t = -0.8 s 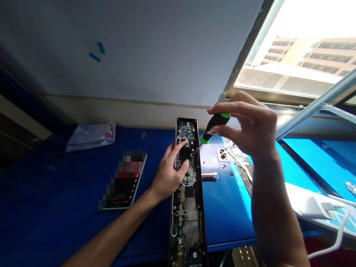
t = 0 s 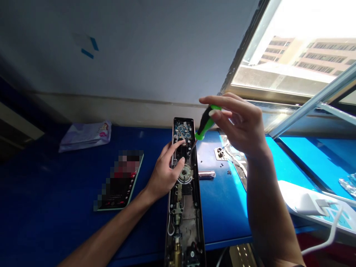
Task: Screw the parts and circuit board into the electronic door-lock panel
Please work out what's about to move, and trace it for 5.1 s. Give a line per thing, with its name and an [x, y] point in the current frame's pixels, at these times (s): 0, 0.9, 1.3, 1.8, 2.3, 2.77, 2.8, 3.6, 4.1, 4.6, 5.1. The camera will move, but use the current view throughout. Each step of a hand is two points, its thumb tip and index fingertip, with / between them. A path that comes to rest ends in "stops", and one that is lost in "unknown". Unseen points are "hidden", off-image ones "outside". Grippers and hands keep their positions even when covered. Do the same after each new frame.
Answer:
green and black screwdriver: [204, 127] [202, 128] [200, 130] [204, 125] [204, 129] [203, 132] [203, 132] [202, 135] [216, 128] [212, 138] [211, 137]
left hand: [183, 157]/[186, 142] [183, 155]/[185, 143] [183, 155]/[186, 143] [182, 155]/[185, 145] [175, 153]/[183, 146] [175, 154]/[184, 146] [175, 154]/[183, 146] [176, 155]/[185, 149] [182, 155]/[184, 144] [190, 167]/[196, 160] [189, 164]/[195, 158]
right hand: [207, 120]/[201, 102] [203, 124]/[195, 100] [203, 126]/[195, 105] [200, 130]/[201, 105] [202, 138]/[199, 115] [201, 142]/[196, 120] [200, 142]/[196, 121] [206, 142]/[197, 121] [214, 137]/[212, 112] [211, 140]/[207, 132] [210, 138]/[206, 130]

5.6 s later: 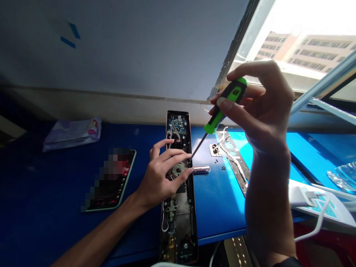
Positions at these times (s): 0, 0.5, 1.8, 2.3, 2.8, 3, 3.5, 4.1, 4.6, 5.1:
green and black screwdriver: [219, 114] [214, 116] [197, 119] [182, 121] [178, 123] [179, 124] [184, 130] [178, 126] [180, 128] [184, 129]
small black screw: [191, 157] [184, 161] [175, 158] hidden hidden hidden hidden hidden hidden hidden
left hand: [189, 168]/[190, 158] [186, 162]/[185, 162] [174, 151]/[177, 145] [165, 146]/[168, 135] [166, 148]/[170, 137] [167, 148]/[171, 137] [170, 149]/[172, 141] stops
right hand: [215, 107]/[232, 86] [211, 109]/[221, 84] [193, 132]/[203, 88] [179, 132]/[178, 94] [178, 133]/[171, 100] [174, 133]/[169, 104] [177, 134]/[173, 111] [189, 127]/[174, 88] [184, 131]/[178, 101] [185, 129]/[182, 101]

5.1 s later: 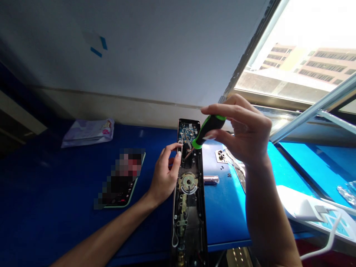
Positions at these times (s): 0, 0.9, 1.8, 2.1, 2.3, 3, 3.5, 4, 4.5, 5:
green and black screwdriver: [203, 135] [201, 133] [199, 133] [199, 132] [203, 138] [202, 136] [200, 138] [198, 139] [198, 146] [202, 136]
right hand: [203, 135]/[203, 111] [211, 127]/[199, 102] [207, 130]/[200, 101] [210, 131]/[201, 100] [200, 141]/[200, 117] [202, 145]/[196, 115] [194, 148]/[194, 115] [190, 150]/[187, 125] [198, 156]/[188, 138] [202, 139]/[194, 124]

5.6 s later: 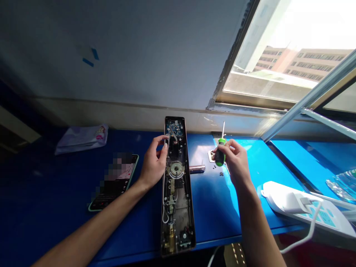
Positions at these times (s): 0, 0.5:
green and black screwdriver: [221, 148] [199, 167]
right hand: [218, 143]/[227, 152] [192, 164]/[194, 159]

